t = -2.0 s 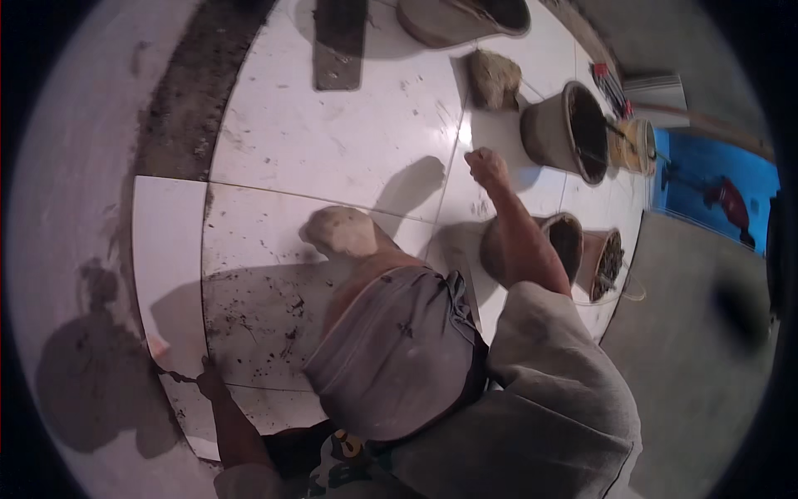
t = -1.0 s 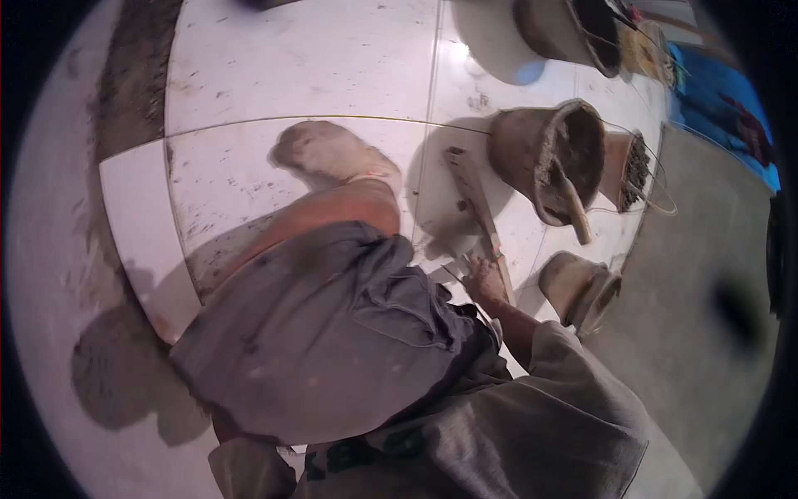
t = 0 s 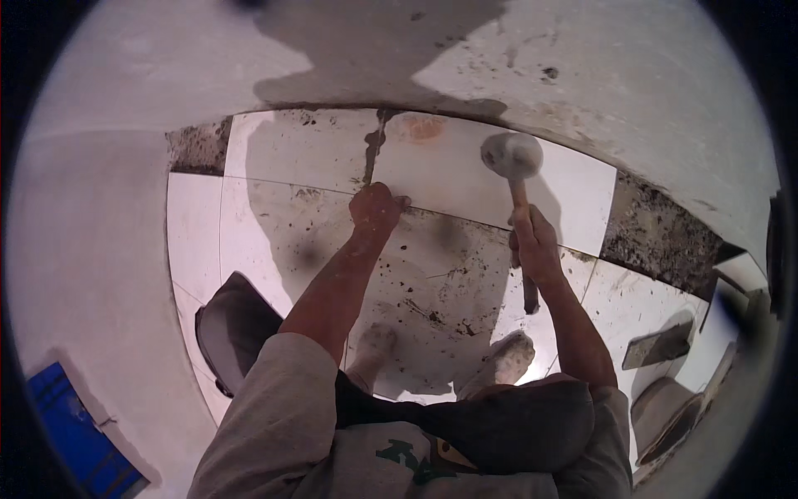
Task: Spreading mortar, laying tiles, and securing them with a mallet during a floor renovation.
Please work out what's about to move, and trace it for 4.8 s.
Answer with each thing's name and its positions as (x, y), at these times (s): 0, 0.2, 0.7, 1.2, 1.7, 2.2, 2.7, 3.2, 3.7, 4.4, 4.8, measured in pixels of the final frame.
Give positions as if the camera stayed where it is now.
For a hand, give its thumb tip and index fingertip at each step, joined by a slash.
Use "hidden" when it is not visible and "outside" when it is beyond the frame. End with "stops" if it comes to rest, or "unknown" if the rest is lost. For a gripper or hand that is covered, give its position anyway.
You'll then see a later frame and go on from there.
rubber mallet with wooden handle: (516, 185) (459, 169) (436, 181) (428, 180) (441, 168) (480, 198) (549, 222) (498, 220) (551, 198) (507, 156) (523, 164)
left hand: (407, 203)/(383, 200) (409, 202)/(383, 202) (409, 202)/(383, 196) (407, 209)/(381, 197) (407, 209)/(375, 190) (403, 202)/(376, 193) (454, 217)/(427, 173) (450, 214)/(424, 170) (447, 195)/(445, 135) (446, 195)/(436, 135) (439, 192)/(432, 134)
right hand: (518, 209)/(515, 226) (467, 183)/(473, 201) (445, 197)/(464, 200) (448, 210)/(461, 209) (454, 208)/(465, 206) (493, 228)/(500, 225) (551, 250)/(542, 264) (505, 248)/(501, 254) (545, 249)/(542, 252) (518, 234)/(515, 225) (532, 234)/(535, 237)

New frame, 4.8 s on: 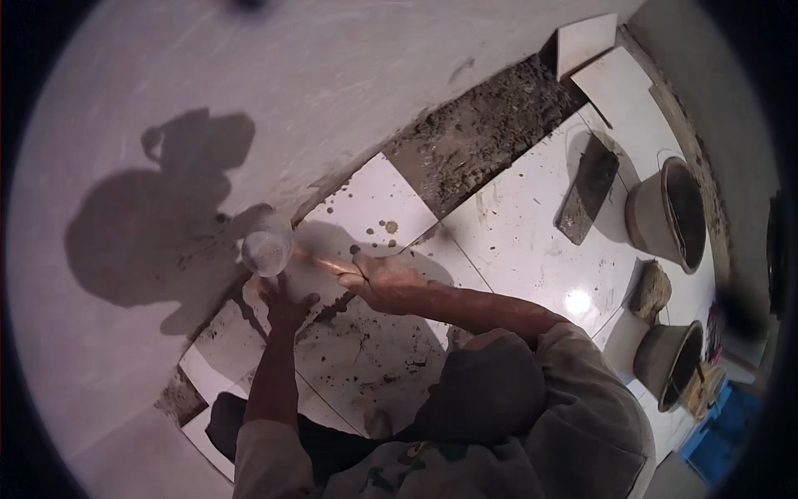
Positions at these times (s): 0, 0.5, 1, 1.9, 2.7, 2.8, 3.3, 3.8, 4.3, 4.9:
rubber mallet with wooden handle: (295, 256) (318, 226) (360, 214) (346, 237) (387, 211) (371, 196) (346, 231) (386, 239) (394, 215) (347, 232)
right hand: (345, 285)/(364, 276) (360, 254)/(380, 242) (373, 244)/(391, 232) (378, 259)/(395, 239) (395, 239)/(410, 237) (400, 231)/(412, 239) (385, 265)/(400, 256) (415, 273)/(422, 275) (417, 241)/(429, 255) (380, 262)/(395, 261)

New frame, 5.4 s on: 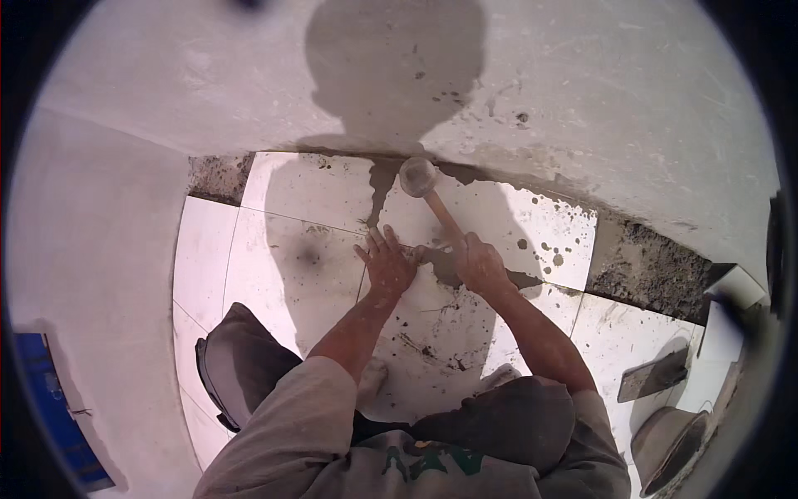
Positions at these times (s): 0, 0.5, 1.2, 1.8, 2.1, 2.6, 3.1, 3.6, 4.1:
rubber mallet with wooden handle: (431, 198) (507, 246) (473, 205) (471, 240) (519, 277) (528, 276) (408, 232) (467, 278) (480, 263)
left hand: (420, 248)/(384, 226) (411, 206)/(392, 184) (407, 213)/(397, 185) (409, 208)/(402, 183) (400, 230)/(380, 208) (393, 248)/(374, 231) (394, 255)/(376, 234) (399, 239)/(381, 222) (405, 201)/(389, 176)
right hand: (456, 240)/(467, 248) (512, 293)/(514, 300) (490, 257)/(494, 266) (489, 286)/(497, 292) (518, 322)/(516, 334) (526, 321)/(521, 332) (433, 268)/(446, 268) (474, 320)/(482, 319) (492, 307)/(499, 312)

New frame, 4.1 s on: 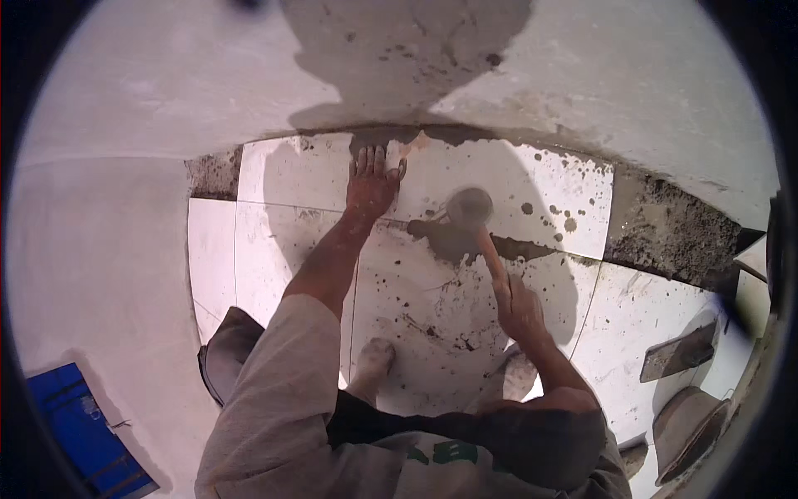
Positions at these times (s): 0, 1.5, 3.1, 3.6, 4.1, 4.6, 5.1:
rubber mallet with wooden handle: (481, 233) (545, 243) (545, 181) (508, 168) (530, 168) (514, 170) (519, 229)
left hand: (396, 171)/(376, 147) (458, 218)/(431, 157) (461, 195)/(437, 141) (455, 184)/(445, 150) (468, 192)/(444, 132) (458, 179)/(459, 155) (472, 197)/(442, 137)
right hand: (496, 283)/(506, 287) (542, 296)/(545, 303) (543, 234)/(549, 246) (542, 252)/(553, 251) (543, 257)/(555, 256) (531, 264)/(543, 260) (528, 286)/(530, 291)

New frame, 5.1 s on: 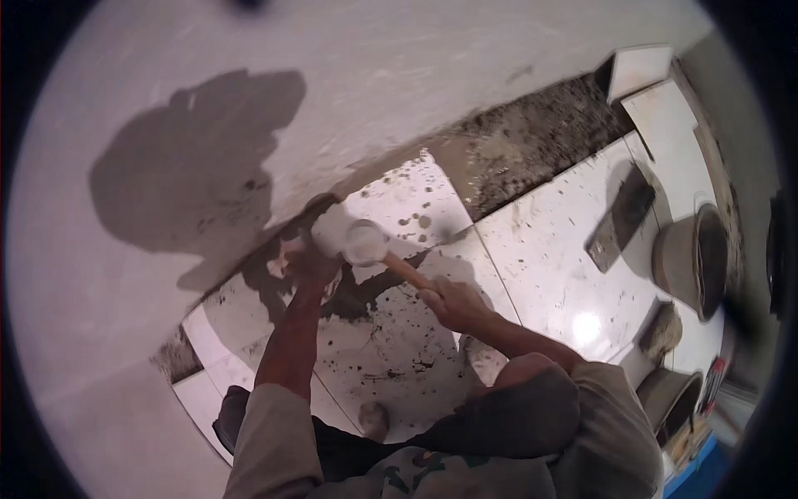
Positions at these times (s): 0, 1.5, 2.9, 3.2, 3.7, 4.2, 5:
rubber mallet with wooden handle: (385, 258) (541, 291) (462, 215) (450, 218) (454, 218) (400, 216) (355, 248)
left hand: (349, 257)/(299, 230) (442, 241)/(408, 205) (427, 248)/(393, 220) (389, 253)/(362, 235) (310, 282)/(275, 282) (311, 283)/(274, 280) (312, 289)/(275, 279)
right hand: (422, 294)/(434, 293) (528, 333)/(533, 341) (473, 258)/(478, 274) (465, 255)/(479, 263) (471, 257)/(484, 265) (426, 259)/(434, 259) (387, 281)/(401, 273)

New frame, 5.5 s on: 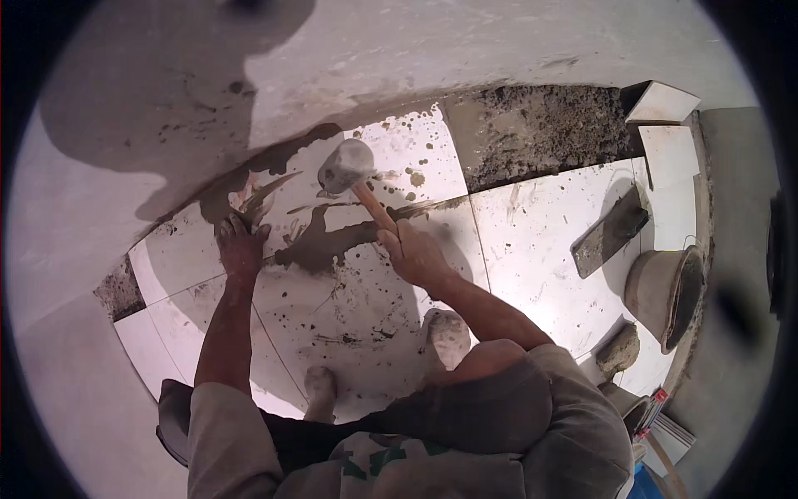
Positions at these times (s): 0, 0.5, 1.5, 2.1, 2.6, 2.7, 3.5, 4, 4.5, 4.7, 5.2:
rubber mallet with wooden handle: (360, 190) (378, 184) (369, 165) (339, 180) (454, 213) (450, 193) (342, 160) (321, 171) (320, 173) (324, 161) (335, 154)
left hand: (267, 228)/(229, 216) (270, 229)/(231, 211) (272, 228)/(233, 212) (270, 228)/(231, 213) (271, 226)/(231, 211) (273, 225)/(232, 209) (285, 214)/(235, 199) (284, 217)/(234, 199) (285, 218)/(237, 197) (285, 215)/(237, 198) (283, 209)/(233, 191)
right hand: (381, 234)/(399, 236) (390, 231)/(405, 233) (390, 221)/(403, 224) (365, 220)/(383, 220) (455, 258)/(453, 273) (455, 243)/(454, 259) (365, 207)/(373, 217) (350, 207)/(363, 212) (342, 210)/(357, 211) (348, 211)/(369, 212) (367, 202)/(391, 193)

